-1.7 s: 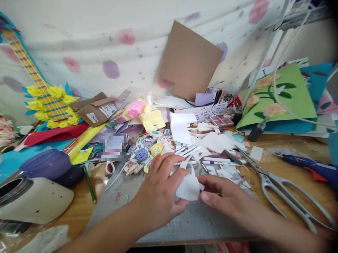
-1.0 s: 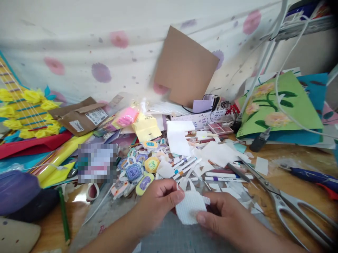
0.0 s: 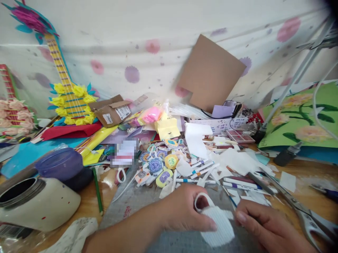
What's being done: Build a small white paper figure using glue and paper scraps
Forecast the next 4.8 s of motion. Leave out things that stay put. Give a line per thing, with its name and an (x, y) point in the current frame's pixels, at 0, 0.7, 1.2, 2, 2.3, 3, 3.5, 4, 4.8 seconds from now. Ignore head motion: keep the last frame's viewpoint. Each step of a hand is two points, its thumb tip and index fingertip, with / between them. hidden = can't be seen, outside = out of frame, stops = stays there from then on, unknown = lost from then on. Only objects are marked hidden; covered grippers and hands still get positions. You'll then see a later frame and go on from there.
white paper figure with loop handle: (217, 225) (219, 252) outside (202, 252) stops
white paper strip: hidden hidden hidden hidden hidden (207, 175) (214, 174) (203, 188) (206, 185)
left hand: (218, 235)/(209, 216) outside outside/(222, 250) (178, 158)/(181, 162) (185, 165)/(186, 170) (202, 202)/(215, 190) (203, 185)/(207, 194) (208, 187)/(203, 191) (210, 192)/(205, 185)
right hand: (234, 212)/(243, 234) (229, 203)/(232, 212) (251, 188)/(240, 184) (209, 169)/(198, 166) (206, 184)/(201, 180) (210, 175)/(212, 176) (218, 181)/(214, 169) (221, 199)/(205, 187) (209, 181)/(209, 186)

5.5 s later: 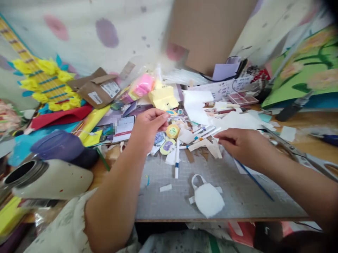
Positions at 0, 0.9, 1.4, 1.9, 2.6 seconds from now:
white paper strip: hidden (206, 164) (220, 159) (217, 161) (217, 157)
left hand: (169, 117)/(169, 117) (204, 153)/(201, 157) (222, 159)/(216, 169) (216, 158)/(213, 166) (222, 160)/(213, 165)
right hand: (222, 141)/(215, 140) (212, 168)/(214, 174) (229, 164)/(222, 166) (228, 152)/(221, 149) (271, 157)/(259, 153)

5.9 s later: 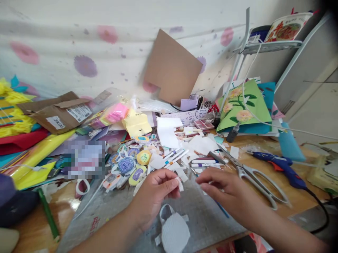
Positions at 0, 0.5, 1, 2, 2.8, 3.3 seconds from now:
white paper figure with loop handle: (175, 233) (175, 233) (175, 233) (177, 240) (196, 215) (200, 205)
white paper strip: (180, 185) (180, 186) (183, 189) (214, 209) (219, 214) (203, 192)
left hand: (179, 180)/(179, 184) (180, 181)/(180, 188) (185, 188)/(186, 195) (164, 241)/(162, 224) (207, 234)/(193, 205) (207, 217)/(208, 207)
right hand: (203, 184)/(199, 187) (181, 182)/(180, 184) (183, 188)/(187, 191) (212, 213)/(213, 206) (222, 217)/(221, 219) (205, 193)/(207, 188)

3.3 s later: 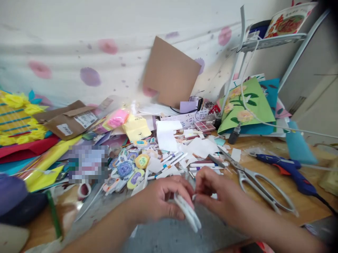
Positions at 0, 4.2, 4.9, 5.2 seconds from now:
white paper figure with loop handle: (188, 212) (174, 181) (173, 182) (183, 208)
blue hot glue gun: (284, 166) (235, 217) (284, 160) (285, 169)
left hand: (191, 224)/(196, 214) (169, 179)/(169, 174) (171, 180)/(171, 172) (178, 209)/(182, 199)
right hand: (196, 199)/(198, 194) (242, 205)/(233, 191) (289, 168)/(300, 177) (235, 185)/(224, 175)

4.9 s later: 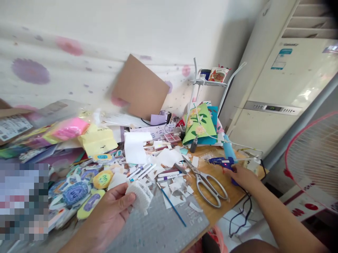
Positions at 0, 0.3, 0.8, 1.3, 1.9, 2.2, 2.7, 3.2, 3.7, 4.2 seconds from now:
white paper figure with loop handle: (140, 196) (148, 220) (148, 226) (146, 234) (145, 236) (146, 236) (145, 237) (143, 237) (143, 202) (140, 194)
white paper strip: hidden hidden (155, 203) (151, 218) hidden hidden hidden hidden hidden hidden
left hand: (139, 193)/(140, 186) (143, 221)/(148, 211) (146, 229)/(151, 216) (143, 235)/(148, 221) (141, 234)/(148, 222) (141, 232)/(148, 222) (140, 236)/(149, 223) (141, 233)/(147, 221) (140, 204)/(138, 198) (138, 195)/(132, 189)
right hand: (226, 169)/(232, 175) (191, 187)/(185, 181) (156, 200)/(163, 206) (147, 217)/(158, 218) (156, 216)/(155, 224) (157, 216)/(155, 230) (154, 216)/(153, 228) (163, 218)/(146, 234) (177, 192)/(178, 197) (183, 209)/(173, 208)

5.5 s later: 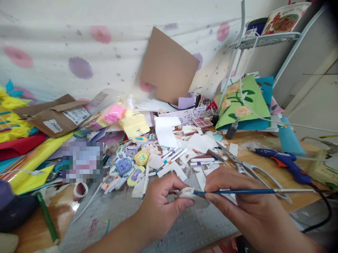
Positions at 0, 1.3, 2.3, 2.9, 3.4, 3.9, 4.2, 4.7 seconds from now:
white paper figure with loop handle: (191, 197) (192, 200) (140, 148) (141, 150) (176, 181) (180, 184) (179, 186) (180, 189)
thin blue paintbrush: (255, 191) (284, 199) (179, 234) (181, 240) (255, 187) (248, 193) (245, 189) (236, 192)
short white paper scrap: hidden hidden (132, 230) (143, 233) (200, 183) (193, 186) (194, 190) hidden
left hand: (194, 200)/(186, 197) (194, 200)/(188, 191) (139, 142)/(140, 143) (140, 144)/(141, 143) (177, 181)/(177, 177) (181, 184)/(176, 181) (180, 186)/(176, 182) (182, 189)/(178, 183)
right hand: (208, 193)/(208, 199) (235, 184)/(217, 177) (160, 220)/(154, 236) (157, 223)/(157, 229) (200, 182)/(207, 174) (195, 189)/(200, 184) (195, 193)/(197, 182) (195, 195)/(194, 183)

